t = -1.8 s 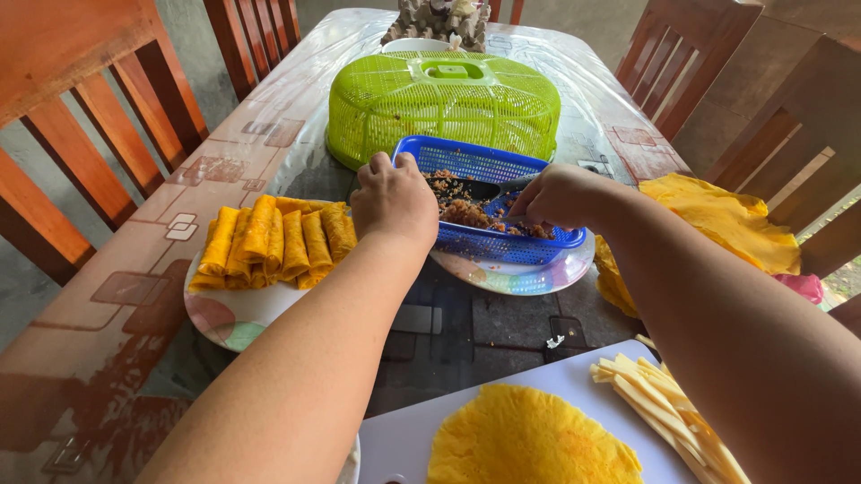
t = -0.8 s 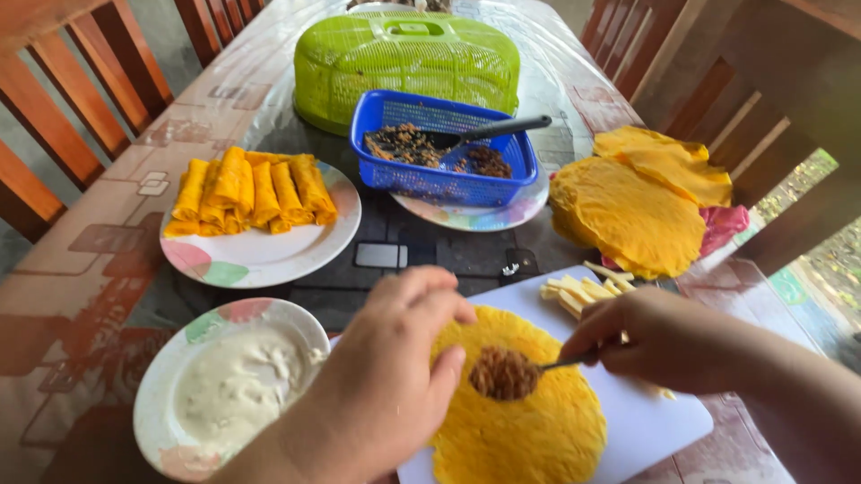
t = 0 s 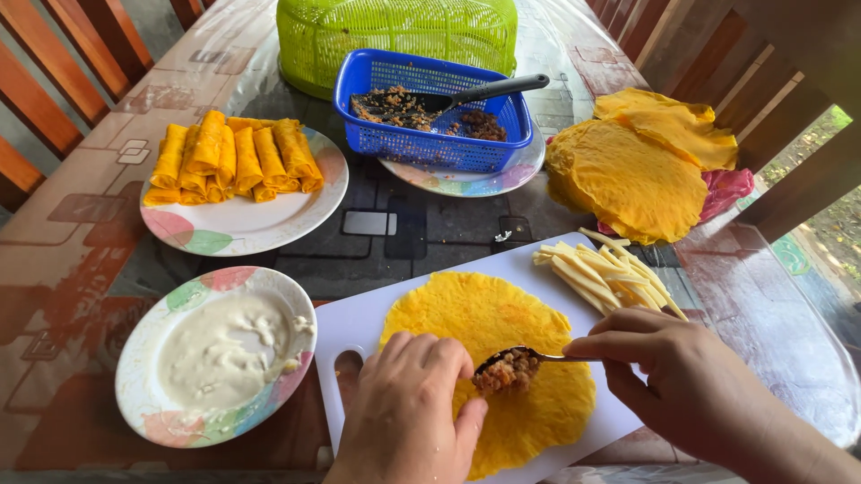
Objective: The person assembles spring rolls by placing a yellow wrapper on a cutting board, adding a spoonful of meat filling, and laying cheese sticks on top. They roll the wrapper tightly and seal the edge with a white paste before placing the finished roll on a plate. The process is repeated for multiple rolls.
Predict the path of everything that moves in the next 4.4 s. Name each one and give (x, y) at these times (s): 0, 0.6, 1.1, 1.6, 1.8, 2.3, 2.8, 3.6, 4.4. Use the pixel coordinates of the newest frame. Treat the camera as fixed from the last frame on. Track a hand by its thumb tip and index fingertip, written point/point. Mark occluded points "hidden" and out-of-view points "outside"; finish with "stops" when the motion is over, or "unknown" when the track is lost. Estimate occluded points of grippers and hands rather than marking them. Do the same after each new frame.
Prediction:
metal spoon: (549, 358) (557, 377) (558, 389) (566, 363) (562, 337) (500, 104) (476, 134) (495, 138) (538, 336)
portion of meat filling: (506, 374) (509, 403) (513, 405) (505, 394) stops
left hand: (476, 413)/(464, 367) (468, 421)/(464, 389) (499, 428)/(478, 340) (449, 411)/(468, 342) (445, 376)/(458, 305) (399, 136)/(412, 119) (403, 119)/(408, 115) (419, 151)/(414, 139) (438, 408)/(462, 387)
right hand: (602, 368)/(566, 355) (623, 407)/(593, 377) (624, 419)/(593, 392) (625, 389)/(591, 362) (615, 349)/(587, 335) (535, 104)/(518, 98) (500, 127)/(488, 126) (538, 134)/(517, 131) (581, 323)/(552, 326)

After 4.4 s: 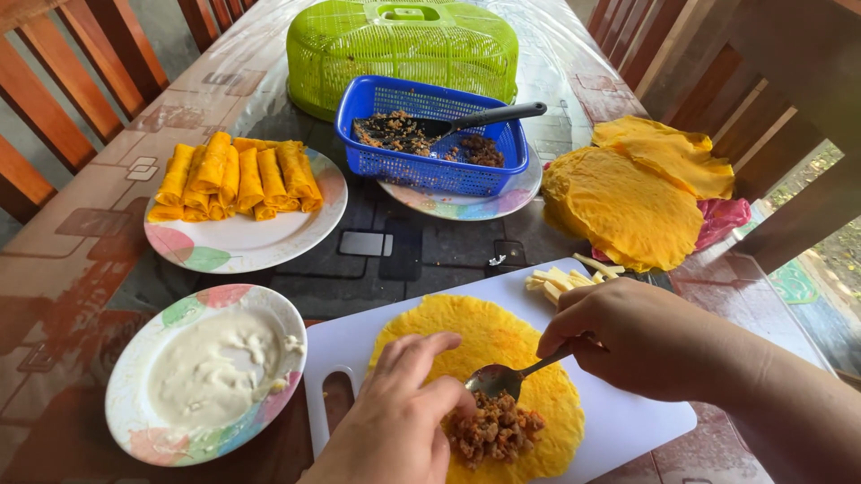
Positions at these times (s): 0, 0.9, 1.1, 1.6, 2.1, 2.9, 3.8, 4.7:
metal spoon: (531, 368) (534, 302) (512, 189) (499, 165) (525, 160) stops
cheese stick: hidden hidden hidden hidden hidden (622, 296) (499, 404) (493, 433)
left hand: (430, 438)/(455, 417) (444, 437)/(454, 425) (441, 426)/(452, 409) (457, 356)/(461, 350) (557, 299)/(573, 296) (598, 278)/(601, 279) (469, 406)/(467, 399) (458, 449)/(461, 433)
right hand: (577, 355)/(547, 357) (574, 280)/(552, 283) (559, 185)/(537, 184) (525, 159)/(513, 159) (616, 290)/(612, 265) (637, 295)/(645, 292) (545, 407)/(540, 392) (542, 444)/(535, 407)

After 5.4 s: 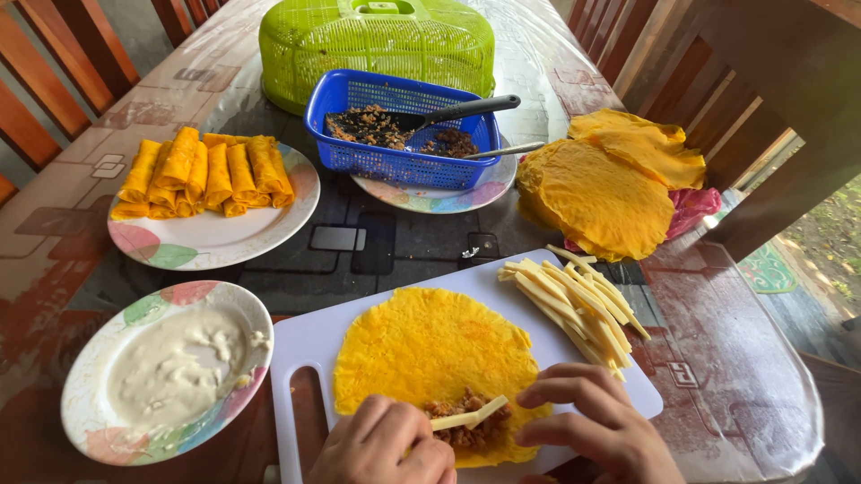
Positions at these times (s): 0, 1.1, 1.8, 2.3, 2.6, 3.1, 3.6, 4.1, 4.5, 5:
yellow spring roll wrapper: (437, 376) (439, 351) (439, 350) (425, 367) (423, 369) (424, 354) (426, 357) (425, 354) (422, 346) (419, 356)
left hand: (449, 472)/(429, 473) (437, 369)/(429, 361) (427, 353)/(419, 345) (436, 295)/(441, 304) (439, 288)/(437, 302) (426, 395)/(419, 380) (439, 428)/(434, 410) (440, 410)/(430, 400) (435, 407)/(428, 384) (374, 420)/(366, 403)
right hand: (524, 477)/(527, 433) (488, 372)/(485, 365) (461, 400)/(441, 354) (456, 413)/(417, 363) (459, 417)/(426, 387) (459, 427)/(433, 403) (476, 418)/(457, 385) (469, 398)/(451, 382) (453, 401)/(429, 355) (472, 411)/(410, 388)

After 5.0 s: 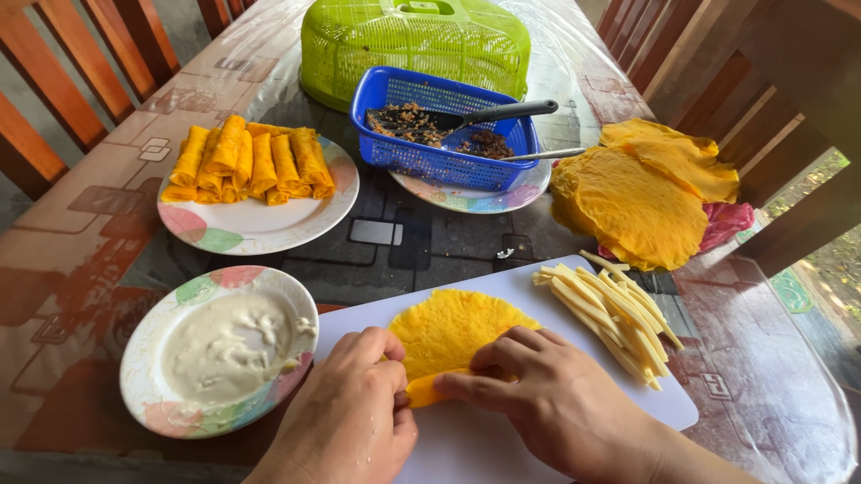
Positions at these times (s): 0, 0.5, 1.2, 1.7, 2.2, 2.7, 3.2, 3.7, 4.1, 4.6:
yellow spring roll wrapper: (457, 352) (477, 346) (480, 344) (482, 339) (476, 336) (490, 337) (476, 335) (468, 336) stops
left hand: (404, 413)/(397, 396) (430, 396)/(430, 374) (455, 387)/(446, 376) (450, 404)/(458, 378) (471, 387)/(486, 361) (489, 393)/(505, 365) (468, 393)/(476, 363) (455, 420)/(468, 388) (450, 400)/(459, 383) (463, 394)/(470, 347)
right hand: (505, 409)/(445, 383) (488, 395)/(461, 335) (481, 391)/(466, 336) (488, 399)/(475, 375) (523, 391)/(499, 364) (554, 374)/(549, 349) (537, 369)/(527, 333) (515, 386)/(495, 361) (506, 392)/(490, 362) (524, 362)/(494, 341)

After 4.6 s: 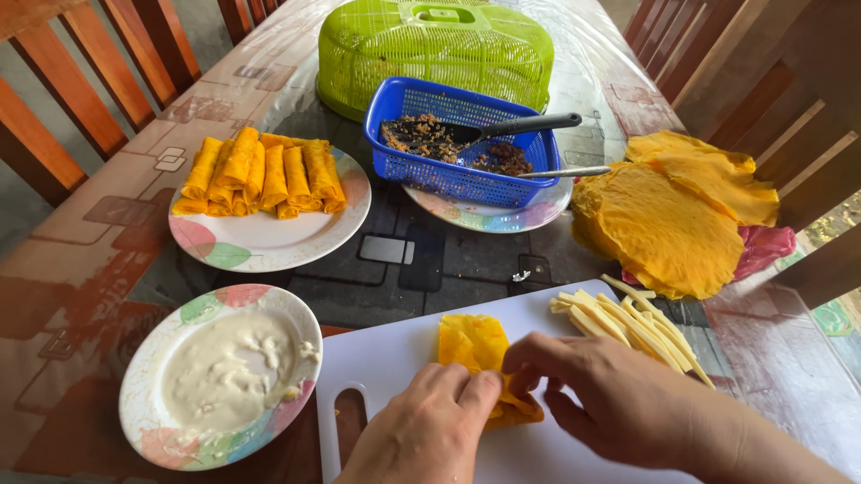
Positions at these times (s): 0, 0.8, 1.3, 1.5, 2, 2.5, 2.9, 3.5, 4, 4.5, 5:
left hand: (476, 434)/(485, 382) (482, 433)/(485, 414) (466, 432)/(469, 419) (461, 425)/(470, 406) (457, 418)/(458, 392) (456, 443)/(461, 412) (452, 437)/(464, 413) (464, 433)/(467, 407) (460, 401)/(462, 394) (455, 383)/(452, 371) (462, 412)/(464, 384)
right hand: (543, 405)/(512, 380) (543, 437)/(517, 400) (532, 440)/(507, 409) (526, 433)/(512, 401) (522, 426)/(505, 400) (523, 423)/(521, 400) (529, 432)/(518, 410) (529, 425)/(512, 405) (529, 404)/(524, 390) (523, 384)/(523, 371) (520, 411)/(507, 380)

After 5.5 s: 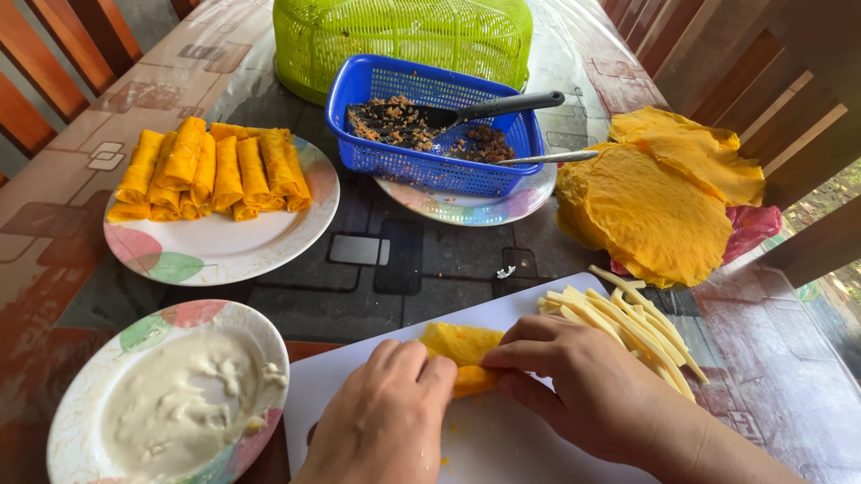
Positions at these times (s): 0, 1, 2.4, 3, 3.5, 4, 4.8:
yellow spring roll wrapper: (464, 363) (455, 386) (459, 401) (467, 391) (455, 398) (458, 395) hidden
left hand: (431, 405)/(438, 376) (475, 419)/(470, 396) (489, 460)/(490, 434) (491, 431)/(497, 405) (491, 418)/(468, 399) (492, 412)/(467, 396) (494, 407)/(472, 395)
right hand: (509, 388)/(491, 366) (501, 421)/(495, 406) (516, 417)/(515, 407) (519, 362)/(499, 352) (431, 358)/(408, 350) (445, 376)/(428, 370) (322, 400)/(247, 374)

